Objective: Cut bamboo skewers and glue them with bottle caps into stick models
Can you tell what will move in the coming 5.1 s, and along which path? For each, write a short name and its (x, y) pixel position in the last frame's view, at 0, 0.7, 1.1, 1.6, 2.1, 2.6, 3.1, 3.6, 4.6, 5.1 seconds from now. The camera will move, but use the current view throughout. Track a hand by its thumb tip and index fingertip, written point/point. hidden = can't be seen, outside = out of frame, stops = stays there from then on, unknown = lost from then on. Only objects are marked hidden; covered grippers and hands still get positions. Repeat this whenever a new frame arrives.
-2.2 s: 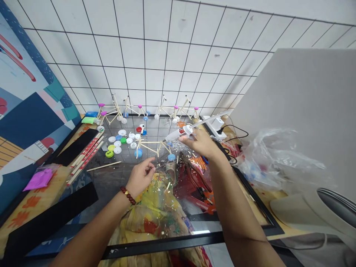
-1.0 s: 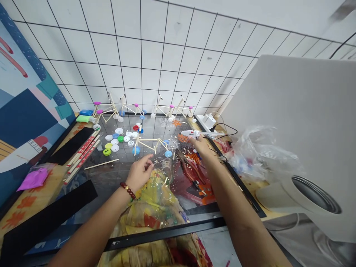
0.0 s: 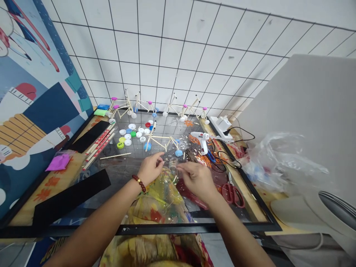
small plastic bag of pink clay: (58, 162) (58, 162) (58, 162) (58, 162) (58, 162) (58, 162) (58, 162) (62, 161) (165, 168) (161, 170)
left hand: (162, 162)/(165, 154) (179, 186)/(188, 172) (187, 209)/(192, 177) (172, 184)/(175, 177) (80, 142)/(79, 141) (101, 134)/(99, 132) (63, 130)/(62, 127) (68, 162)/(60, 162) (165, 164)/(163, 160) (160, 166)/(159, 160)
right hand: (180, 169)/(175, 169) (181, 194)/(178, 201) (185, 201)/(185, 205) (178, 181)/(173, 185) (186, 211)/(181, 215) (187, 218)/(181, 218) (189, 233)/(181, 224) (185, 226)/(179, 223) (175, 167)/(172, 174) (169, 173)/(171, 175)

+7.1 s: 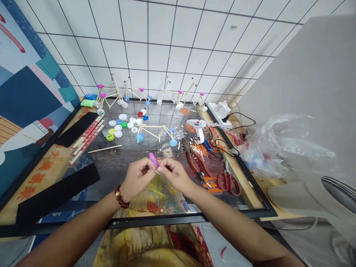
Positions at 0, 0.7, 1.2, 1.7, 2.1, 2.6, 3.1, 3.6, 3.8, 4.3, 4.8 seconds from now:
small plastic bag of pink clay: (154, 160) (152, 161) (157, 162) (157, 169) (158, 169) (157, 174) (164, 173) (148, 183) (148, 185) (145, 167) (157, 164)
left hand: (155, 169)/(152, 174) (154, 174)/(150, 182) (157, 173)/(155, 170) (156, 171)/(160, 165) (158, 173)/(159, 162) (143, 151)/(140, 140) (136, 139)/(137, 114) (153, 178)/(150, 190) (153, 178)/(148, 191) (146, 176)/(147, 174) (156, 180)/(161, 170)
right hand: (156, 168)/(161, 173) (160, 175)/(160, 180) (167, 164)/(169, 171) (167, 164)/(170, 171) (166, 163)/(165, 164) (166, 165)/(163, 166) (170, 163)/(168, 165) (155, 176)/(148, 172) (154, 175)/(151, 175) (158, 165)/(151, 162) (165, 171)/(159, 166)

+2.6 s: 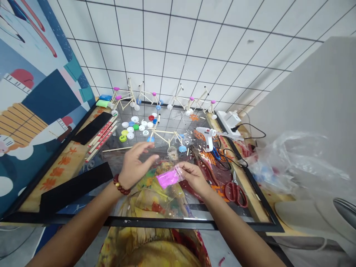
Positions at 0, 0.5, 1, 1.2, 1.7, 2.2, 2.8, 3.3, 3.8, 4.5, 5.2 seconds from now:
small plastic bag of pink clay: (169, 178) (174, 178) (160, 186) (161, 188) (158, 172) (169, 170) (161, 173) (159, 174) (162, 172) (166, 166) (166, 164)
long black rectangular strip: (78, 186) (78, 186) (78, 186) (78, 186) (78, 186) (78, 186) (95, 170) (90, 186) (115, 154) stops
left hand: (157, 156)/(155, 145) (149, 143)/(152, 119) (166, 182)/(162, 193) (165, 182)/(159, 194) (158, 179)/(158, 177) (170, 184)/(173, 175) (110, 158)/(108, 152) (99, 171)/(95, 170) (137, 169)/(136, 157) (170, 173)/(165, 158) (166, 171)/(167, 157)
right hand: (178, 170)/(174, 170) (181, 169)/(178, 170) (169, 180)/(162, 176) (167, 179)/(164, 179) (171, 170)/(165, 166) (177, 176)/(171, 171) (173, 181)/(166, 175) (171, 181)/(164, 176) (174, 175)/(169, 174) (176, 167)/(176, 167) (181, 165)/(178, 161)

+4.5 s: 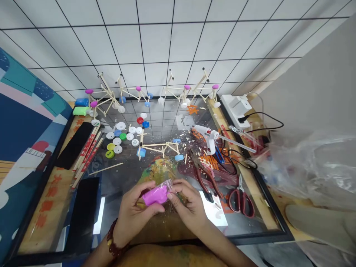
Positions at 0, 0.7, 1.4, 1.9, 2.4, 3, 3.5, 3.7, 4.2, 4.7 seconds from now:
small plastic bag of pink clay: (157, 195) (156, 195) (160, 195) (158, 192) (160, 191) (164, 192) (161, 192) (162, 193) (158, 195) (160, 201)
left hand: (163, 204)/(156, 184) (157, 203)/(156, 187) (158, 203)/(154, 185) (153, 194)/(151, 178) (159, 196)/(159, 185) (158, 198)/(160, 199) (157, 198)/(162, 180) (156, 198)/(162, 179) (154, 199)/(159, 194) (156, 203)/(164, 195)
right hand: (169, 195)/(169, 195) (174, 191)/(170, 190) (172, 194)/(169, 189) (170, 196)/(164, 185) (169, 193)/(166, 189) (173, 195)/(166, 192) (171, 196)/(163, 190) (169, 198)/(161, 187) (166, 201)/(162, 189) (168, 206)/(163, 195)

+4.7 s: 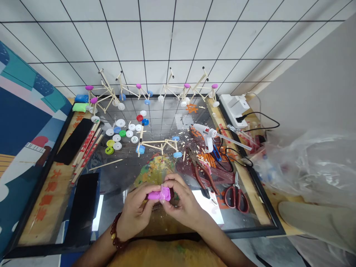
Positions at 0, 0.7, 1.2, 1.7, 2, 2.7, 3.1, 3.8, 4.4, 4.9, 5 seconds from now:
small plastic bag of pink clay: (158, 195) (155, 194) (155, 192) (125, 198) (141, 184) (156, 194) (161, 187) (160, 191) (160, 193) (164, 190) (162, 188)
small lump of pink clay: hidden hidden (170, 190) (179, 178) (178, 182) (179, 193) (177, 194) (174, 196) (175, 201) (179, 193) (176, 194)
left hand: (155, 197)/(162, 189) (162, 194)/(163, 188) (158, 190)/(161, 179) (128, 194)/(132, 199) (136, 178)/(147, 175) (163, 197)/(154, 187) (160, 196)/(159, 192) (157, 191)/(153, 194) (159, 195)/(154, 196) (162, 202)/(160, 190) (161, 196)/(159, 189)
right hand: (166, 200)/(162, 189) (165, 197)/(159, 192) (169, 192)/(163, 184) (177, 181)/(172, 178) (183, 187)/(174, 170) (166, 195)/(164, 195) (167, 198)/(162, 194) (164, 198)/(165, 202) (163, 201)/(164, 204) (169, 188)/(169, 192) (167, 191)/(167, 194)

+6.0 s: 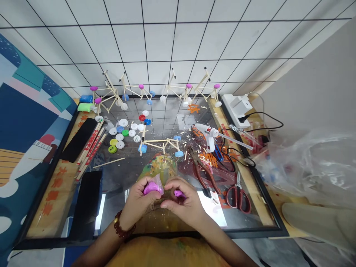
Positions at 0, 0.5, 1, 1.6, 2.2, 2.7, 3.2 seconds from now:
small plastic bag of pink clay: (154, 187) (156, 190) (159, 191) (159, 201) (159, 208) (73, 189) (48, 191)
small lump of pink clay: (179, 194) (177, 195) (177, 194) (177, 193) (175, 199) (173, 191) (163, 189)
left hand: (161, 192)/(157, 190) (158, 194)/(160, 189) (162, 198)/(161, 181) (159, 189)/(160, 191) (163, 199)/(161, 205) (68, 173)/(72, 171) unknown
right hand: (161, 202)/(165, 191) (167, 195)/(167, 201) (173, 188)/(173, 195) (167, 193)/(166, 196) (166, 202)/(165, 205) (168, 197)/(167, 187) (171, 190)/(158, 183)

